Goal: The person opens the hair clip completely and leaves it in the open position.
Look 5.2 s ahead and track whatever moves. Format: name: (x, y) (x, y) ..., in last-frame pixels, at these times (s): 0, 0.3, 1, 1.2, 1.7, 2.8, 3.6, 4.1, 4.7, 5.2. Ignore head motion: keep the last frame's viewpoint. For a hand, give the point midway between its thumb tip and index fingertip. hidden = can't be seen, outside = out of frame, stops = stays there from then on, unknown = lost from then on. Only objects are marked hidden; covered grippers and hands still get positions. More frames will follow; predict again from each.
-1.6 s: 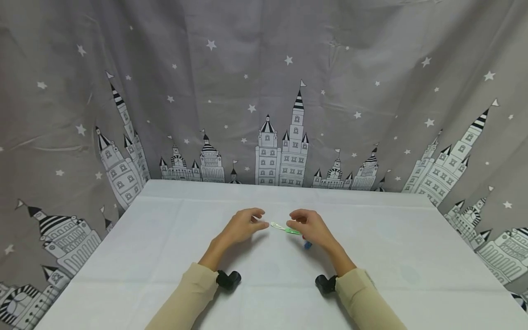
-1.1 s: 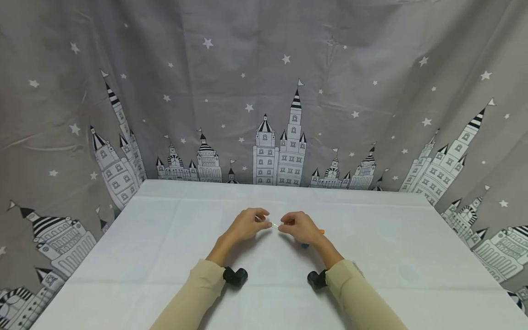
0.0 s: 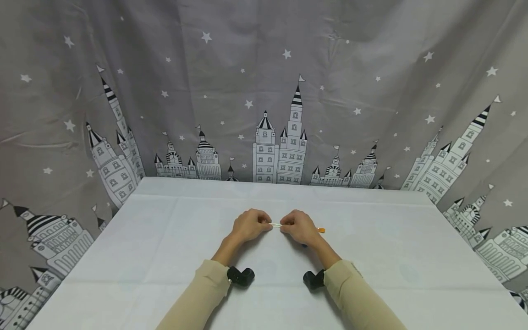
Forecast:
pale yellow snap hair clip: (276, 225) (277, 226) (277, 225) (277, 225) (274, 222) (274, 228) (273, 235) (274, 237) stops
left hand: (261, 224) (261, 225) (262, 224) (262, 224) (261, 222) (261, 228) (261, 236) stops
right hand: (271, 225) (271, 225) (272, 225) (272, 226) (269, 223) (267, 229) (266, 237) (265, 239) stops

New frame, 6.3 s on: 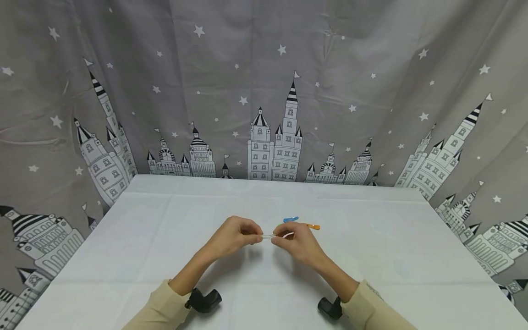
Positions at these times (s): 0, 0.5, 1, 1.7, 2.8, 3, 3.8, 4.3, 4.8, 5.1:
pale yellow snap hair clip: (267, 237) (259, 230) (253, 224) (252, 224) (252, 226) (252, 226) (253, 226) (255, 226) (255, 226) hidden
left hand: (253, 238) (246, 232) (238, 224) (237, 223) (237, 224) (237, 224) (237, 224) (239, 221) (246, 219) (256, 218)
right hand: (262, 237) (256, 231) (249, 225) (248, 225) (248, 227) (248, 227) (248, 227) (254, 224) (275, 219) (283, 221)

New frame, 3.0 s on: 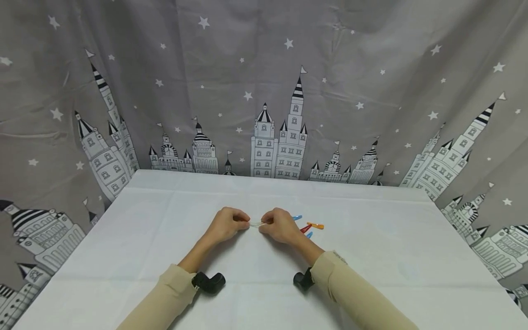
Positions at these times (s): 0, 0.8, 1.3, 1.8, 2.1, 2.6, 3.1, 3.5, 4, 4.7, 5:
left hand: (239, 222) (239, 222) (242, 219) (249, 217) (259, 216) (271, 216) (276, 218) (277, 221) stops
right hand: (251, 225) (251, 225) (257, 222) (279, 217) (287, 220) (287, 221) (286, 222) (284, 224) stops

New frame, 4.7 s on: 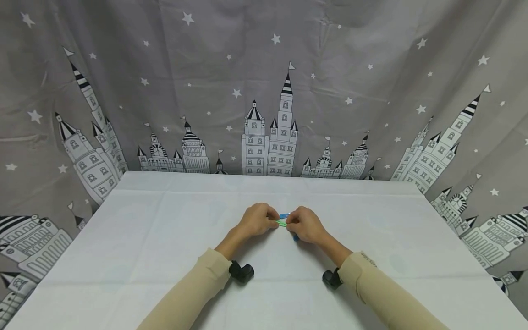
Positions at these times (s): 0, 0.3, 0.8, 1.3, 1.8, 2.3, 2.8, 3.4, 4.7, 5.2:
green snap hair clip: (282, 224) (282, 224) (283, 224) (282, 225) (283, 219) (280, 213) (270, 218) (266, 222) (261, 230) (256, 234)
left hand: (269, 221) (268, 223) (268, 224) (269, 224) (268, 219) (267, 215) (257, 220) (253, 223) (247, 232) (241, 234)
right hand: (277, 225) (277, 225) (278, 226) (278, 228) (278, 220) (273, 214) (263, 221) (258, 226) (253, 233) (251, 235)

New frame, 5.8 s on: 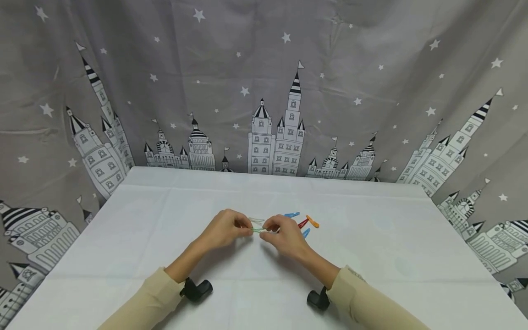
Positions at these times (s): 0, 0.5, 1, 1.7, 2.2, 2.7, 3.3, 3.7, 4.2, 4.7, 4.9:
left hand: (242, 231) (241, 229) (240, 230) (239, 231) (239, 231) (240, 231) (239, 230) (240, 229) (256, 216) (274, 211) (276, 211)
right hand: (252, 231) (252, 231) (251, 231) (251, 232) (251, 233) (251, 232) (252, 233) (253, 230) (265, 221) (286, 214) (290, 212)

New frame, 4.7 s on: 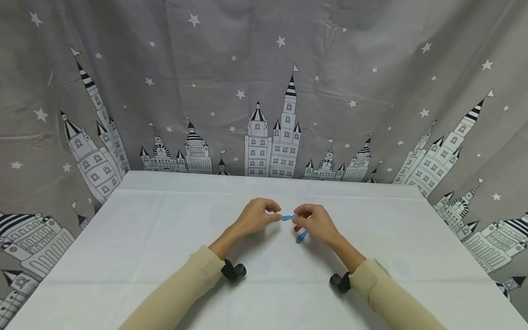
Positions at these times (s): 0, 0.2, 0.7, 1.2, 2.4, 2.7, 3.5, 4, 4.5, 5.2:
blue snap hair clip: (289, 217) (289, 217) (290, 217) (289, 217) (289, 218) (289, 217) (288, 215) (284, 211) (279, 222) (278, 230)
left hand: (270, 213) (273, 213) (274, 214) (274, 215) (273, 218) (273, 218) (273, 215) (270, 212) (267, 223) (265, 233)
right hand: (283, 216) (287, 214) (285, 214) (284, 216) (285, 220) (285, 221) (283, 217) (276, 214) (271, 224) (270, 232)

